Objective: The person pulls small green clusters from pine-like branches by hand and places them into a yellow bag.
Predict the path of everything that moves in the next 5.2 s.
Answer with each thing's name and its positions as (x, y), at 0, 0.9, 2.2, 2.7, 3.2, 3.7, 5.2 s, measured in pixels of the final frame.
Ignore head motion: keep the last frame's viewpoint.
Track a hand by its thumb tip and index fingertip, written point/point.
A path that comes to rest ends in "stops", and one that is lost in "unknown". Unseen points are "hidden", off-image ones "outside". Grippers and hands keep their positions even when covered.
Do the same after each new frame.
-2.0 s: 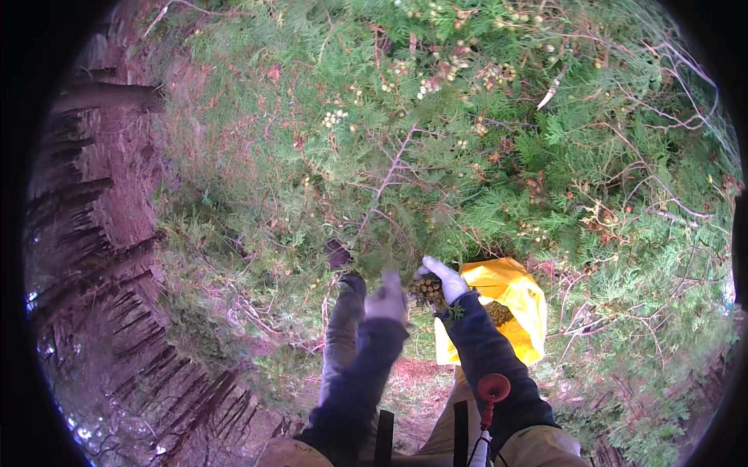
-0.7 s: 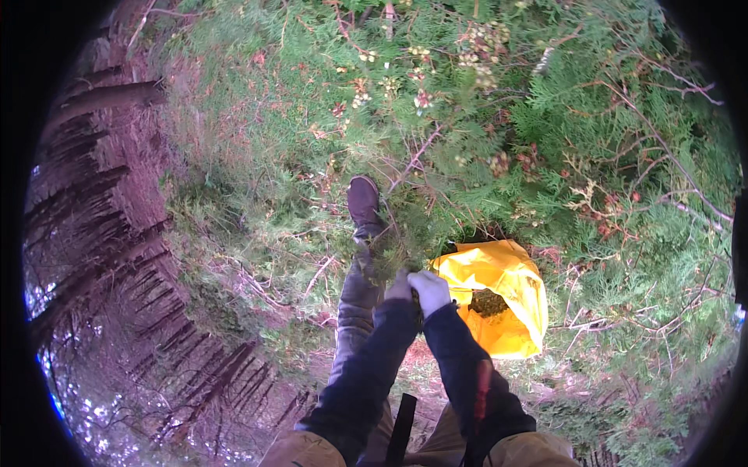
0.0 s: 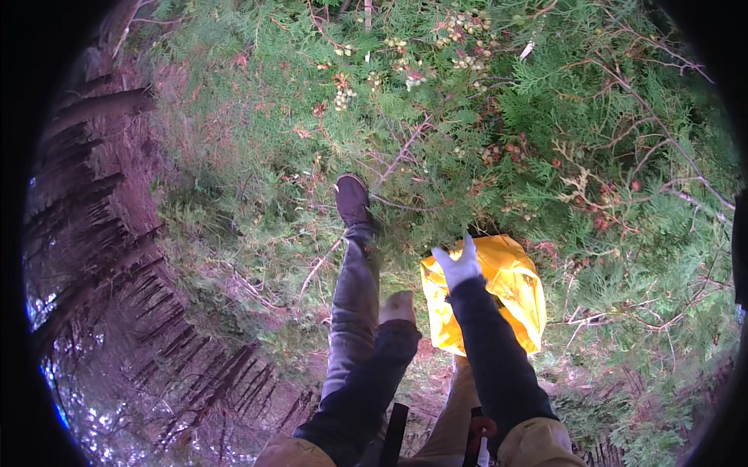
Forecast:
leafy evergreen branch: (394, 169) (394, 169) (419, 176) (416, 177) (466, 171) (411, 253) (438, 204)
left hand: (408, 293)/(405, 295) (338, 150)/(330, 155) (377, 190)/(388, 203) (370, 194)/(383, 203) (372, 215)/(383, 224) (368, 286)/(377, 293) (441, 173)/(446, 183)
right hand: (437, 255)/(456, 242) (385, 115)/(388, 126) (415, 126)/(415, 147) (365, 100)/(356, 131) (391, 218)/(394, 221) (392, 288)/(389, 287) (429, 323)/(438, 331)

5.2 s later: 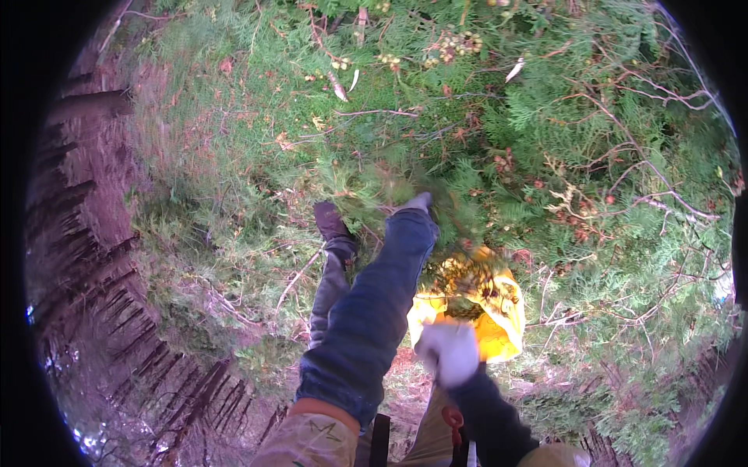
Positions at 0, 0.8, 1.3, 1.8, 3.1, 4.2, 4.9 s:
leafy evergreen branch: (415, 216) (397, 243) (400, 236) (400, 231) (392, 190) (364, 202) (345, 216)
left hand: (424, 187)/(428, 196) (420, 240)/(416, 250) (415, 227)/(411, 237) (419, 238)/(414, 231) (414, 214)/(408, 222) (382, 168)/(381, 164) (356, 231)/(360, 222)
right hand: (424, 331)/(432, 338) (430, 292)/(436, 287) (487, 309)/(481, 304) (414, 322)/(411, 324) (444, 226)/(477, 205) (428, 290)/(446, 261) (441, 345)/(445, 332)

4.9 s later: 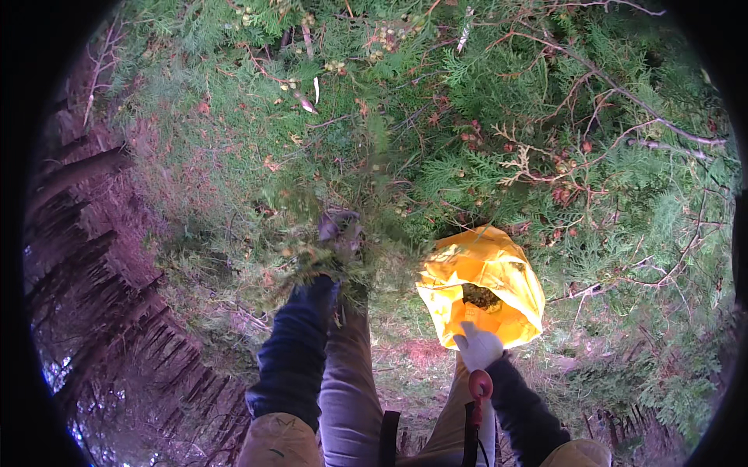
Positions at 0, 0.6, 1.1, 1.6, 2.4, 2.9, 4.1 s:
leafy evergreen branch: (339, 222) (360, 235) (343, 221) (231, 355) (299, 366) (381, 352) (393, 358)
left hand: (352, 234)/(355, 225) (371, 245)/(368, 224) (348, 220)/(347, 215) (233, 363)/(240, 364) (325, 375)/(327, 372) (412, 364)/(409, 357) (402, 365)/(395, 360)
right hand: (447, 336)/(451, 322) (447, 360)/(447, 350) (493, 390)/(499, 374) (500, 394)/(503, 382) (303, 423)/(317, 411) (452, 452)/(456, 440) (500, 405)/(511, 386)

